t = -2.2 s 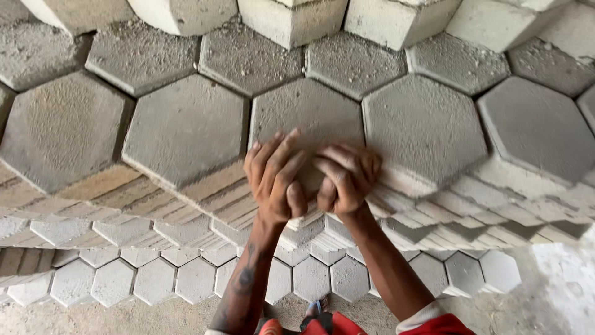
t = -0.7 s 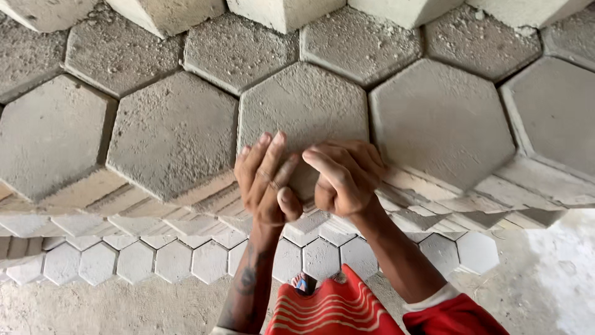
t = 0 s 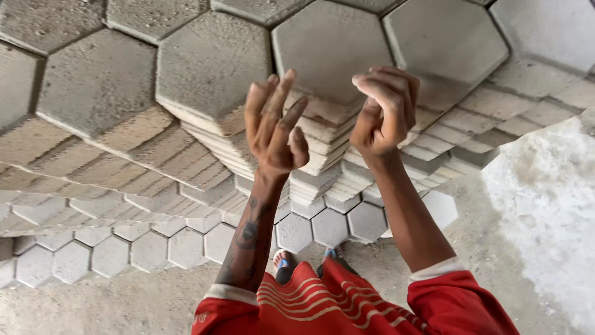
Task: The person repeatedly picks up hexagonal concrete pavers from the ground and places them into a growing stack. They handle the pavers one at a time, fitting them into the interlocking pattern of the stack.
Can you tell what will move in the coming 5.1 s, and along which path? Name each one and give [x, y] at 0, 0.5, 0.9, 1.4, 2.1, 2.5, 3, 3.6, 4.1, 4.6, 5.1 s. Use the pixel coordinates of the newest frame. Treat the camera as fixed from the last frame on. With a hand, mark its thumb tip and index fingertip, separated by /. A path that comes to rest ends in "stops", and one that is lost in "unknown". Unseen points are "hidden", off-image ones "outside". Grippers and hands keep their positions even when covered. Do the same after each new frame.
left hand: [299, 131]/[309, 99] [332, 91]/[343, 64] [347, 95]/[349, 74] [491, 65]/[494, 42] [499, 68]/[487, 64] outside outside outside outside outside outside
right hand: [373, 94]/[355, 82] [374, 59]/[353, 65] [417, 87]/[394, 90] [546, 41]/[516, 41] [583, 58]/[547, 61] outside outside outside outside outside outside

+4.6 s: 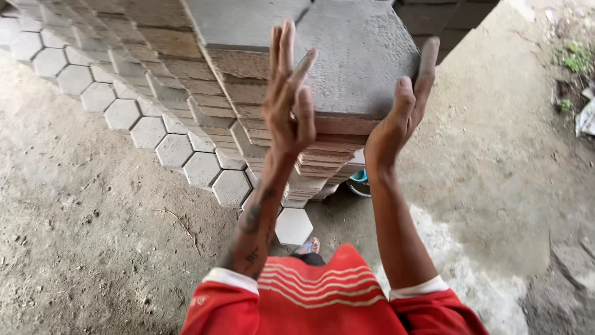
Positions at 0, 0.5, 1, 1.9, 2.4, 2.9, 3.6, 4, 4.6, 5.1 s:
left hand: [302, 85]/[314, 56] [219, 189]/[219, 169] [65, 249]/[71, 241] outside outside outside outside outside outside outside
right hand: [406, 83]/[434, 42] [269, 195]/[301, 170] [74, 242]/[102, 223] outside outside outside outside outside outside outside

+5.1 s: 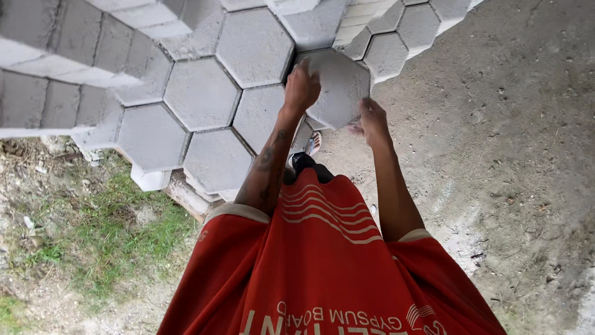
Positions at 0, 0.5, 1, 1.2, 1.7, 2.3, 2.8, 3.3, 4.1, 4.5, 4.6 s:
gray hexagonal concrete paver: [333, 88] [341, 83] [334, 59] [266, 43] [215, 19] [224, 9] [219, 8] stops
gray hexagonal concrete paver: hidden hidden hidden [313, 57] [313, 57] [313, 57] [313, 57] [328, 82] [358, 82] [261, 32] [239, 32]
left hand: [315, 73]/[310, 58] [323, 79]/[317, 78] [320, 55]/[304, 43] [240, 41]/[232, 33] [185, 28]/[179, 15] [201, 37]/[209, 45] [226, 42]/[203, 42] [314, 68]/[317, 71] [351, 69]/[339, 59] [231, 36]/[222, 27] [206, 39]/[195, 30]
right hand: [362, 100]/[363, 98] [368, 95]/[369, 94] [363, 67]/[378, 67] [297, 50]/[310, 44] [244, 14]/[260, 9] [263, 26]/[263, 26] [337, 28]/[330, 30] [345, 76]/[348, 78] [378, 98]/[381, 100] [303, 40]/[315, 27] [279, 35]/[289, 28]

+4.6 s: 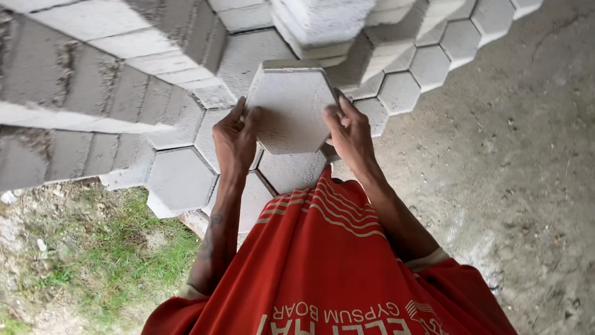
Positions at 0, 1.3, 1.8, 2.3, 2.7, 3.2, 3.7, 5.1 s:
gray hexagonal concrete paver: [290, 110] [260, 68] [259, 88] stops
gray hexagonal concrete paver: [342, 125] [342, 125] [342, 125] [342, 125] [342, 125] [342, 125] [349, 139] [379, 147]
left hand: [257, 112]/[245, 101] [225, 95]/[220, 87] [265, 138]/[245, 120] [314, 214]/[316, 202] [348, 195]/[347, 189] [352, 169]/[352, 167] [344, 156]/[347, 162] [366, 162]/[347, 166]
right hand: [325, 110]/[331, 99] [286, 72]/[284, 70] [310, 130]/[306, 113] [371, 185]/[363, 175] [374, 134]/[375, 127] [348, 121]/[352, 117] [368, 129]/[371, 132] [395, 133]/[393, 117]

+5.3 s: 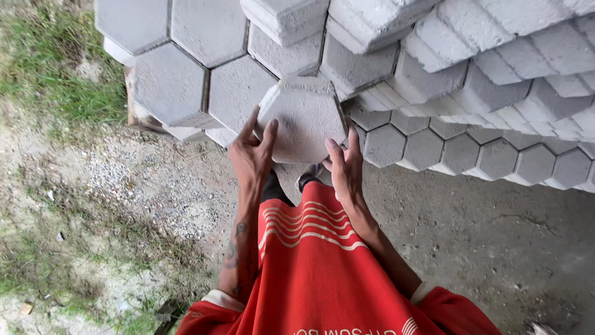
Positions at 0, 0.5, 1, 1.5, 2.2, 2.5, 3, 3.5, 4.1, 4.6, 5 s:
gray hexagonal concrete paver: [300, 124] outside outside outside outside outside stops
gray hexagonal concrete paver: [309, 114] [309, 114] [309, 114] [309, 114] [309, 114] [309, 114] [309, 114] [309, 114] [313, 127] [312, 157] [286, 119]
left hand: [273, 123]/[256, 111] outside [224, 35]/outside outside outside [243, 61]/[243, 44] [297, 171]/[300, 167] [304, 142]/[297, 138] [300, 146]/[290, 141] [292, 165]/[285, 155] [242, 111]/[239, 92]
right hand: [328, 137]/[347, 118] [278, 32]/[325, 25] [239, 55]/[291, 40] outside [280, 8]/outside [332, 106]/[335, 95] [341, 144]/[347, 144] [338, 116]/[331, 120] [323, 115]/[329, 105] [331, 156]/[342, 147] [320, 140]/[346, 115]

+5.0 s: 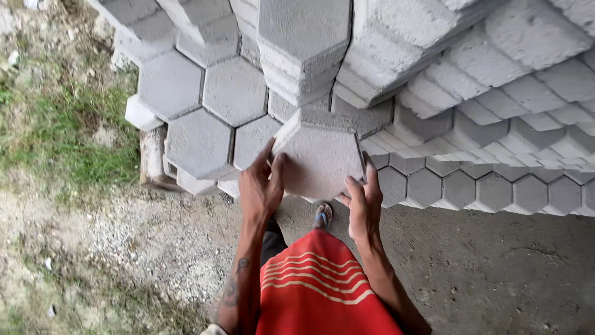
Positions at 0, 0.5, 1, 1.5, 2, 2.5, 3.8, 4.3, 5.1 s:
gray hexagonal concrete paver: [319, 160] [300, 40] [300, 15] outside outside outside hidden hidden hidden
left hand: [279, 156]/[273, 141] [262, 19]/[256, 3] [271, 65]/[239, 2] [269, 29]/outside [261, 30]/outside outside [296, 196]/[303, 188] [315, 200]/[317, 199] [306, 188]/[298, 189]
right hand: [350, 175]/[366, 154] [326, 65]/[362, 51] [291, 77]/[350, 55] [291, 39]/[346, 21] [308, 44]/[333, 20] outside [339, 191]/[337, 188] [342, 170]/[347, 170] [333, 161]/[336, 155]

